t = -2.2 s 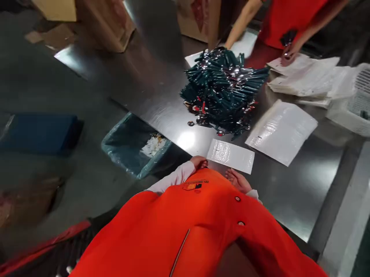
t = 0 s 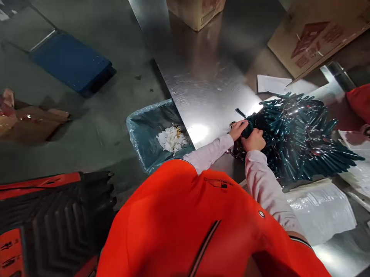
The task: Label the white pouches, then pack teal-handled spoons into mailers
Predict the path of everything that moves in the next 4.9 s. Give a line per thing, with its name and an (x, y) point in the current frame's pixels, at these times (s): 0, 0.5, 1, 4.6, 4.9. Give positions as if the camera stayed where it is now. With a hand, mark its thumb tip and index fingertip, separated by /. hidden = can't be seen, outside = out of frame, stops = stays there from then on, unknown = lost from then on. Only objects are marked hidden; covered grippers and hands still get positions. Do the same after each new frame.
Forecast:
bunch of teal-handled spoons: (247, 129) (246, 136) (250, 140) (248, 168) (242, 164)
left hand: (247, 122)/(248, 121) (236, 121)/(245, 125) (241, 127)/(239, 122) (252, 180)/(249, 177) (250, 178)/(246, 171)
right hand: (243, 138)/(252, 131) (245, 137)/(249, 134) (264, 130)/(265, 132) (249, 165)/(254, 160) (235, 178)/(238, 180)

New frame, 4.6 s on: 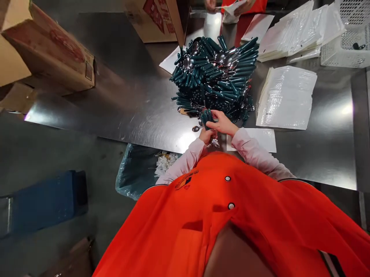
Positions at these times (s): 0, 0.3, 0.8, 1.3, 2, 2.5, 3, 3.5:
white padded mailer: (254, 140) (254, 140) (254, 140) (252, 139) (248, 143) (248, 138) (241, 141) (212, 144)
bunch of teal-handled spoons: (208, 125) (201, 127) (199, 137) (207, 141) (216, 147) (216, 147) (205, 133) (214, 131)
left hand: (220, 128)/(216, 129) (212, 129)/(208, 128) (206, 136)/(204, 136) unknown
right hand: (204, 123)/(206, 115) (209, 140)/(214, 139) (213, 144)/(215, 145) (232, 139)/(233, 138) (228, 146)/(227, 146) (226, 147)/(223, 147) (223, 142)/(220, 129) (206, 142)/(207, 133)

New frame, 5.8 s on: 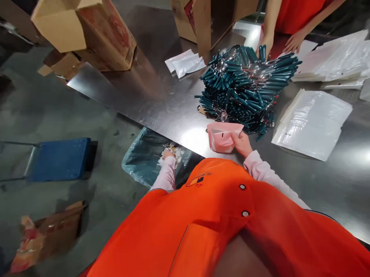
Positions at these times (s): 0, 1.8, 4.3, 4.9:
white padded mailer: (223, 137) (176, 116) (169, 115) (169, 115)
left hand: (181, 140)/(178, 144) (177, 109)/(171, 109) (229, 103)/(226, 101) (231, 101)/(221, 101)
right hand: (230, 132)/(227, 132) (235, 133)/(235, 135) (230, 88)/(227, 73) unknown

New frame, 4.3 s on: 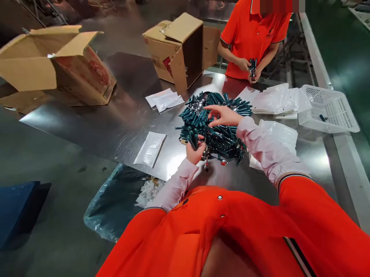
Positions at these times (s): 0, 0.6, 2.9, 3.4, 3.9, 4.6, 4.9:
white padded mailer: hidden hidden hidden hidden (277, 168) (241, 172) (244, 169)
bunch of teal-handled spoons: (192, 138) (194, 138) (216, 178) (217, 176) (211, 174) (214, 176) (214, 177)
left hand: (208, 142)/(204, 140) (209, 140)/(201, 140) (213, 174)/(218, 169) (218, 180)/(219, 175) (212, 180)/(212, 174) unknown

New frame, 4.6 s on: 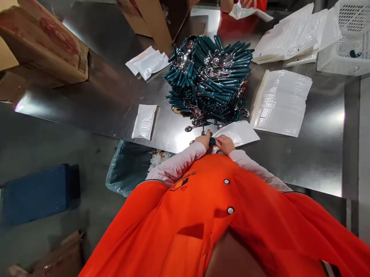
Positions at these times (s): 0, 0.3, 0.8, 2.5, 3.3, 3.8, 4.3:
white padded mailer: (237, 134) (240, 130) (236, 129) (208, 141) stops

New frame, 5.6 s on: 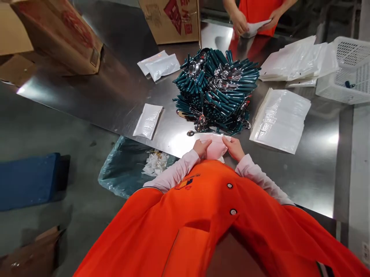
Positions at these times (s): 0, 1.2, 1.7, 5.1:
white padded mailer: (214, 146) (155, 118) stops
bunch of teal-handled spoons: hidden (243, 70) (240, 76) (216, 135)
right hand: (221, 137)/(219, 141) (228, 142)/(225, 144) (231, 142)/(227, 143) (217, 139)/(225, 126)

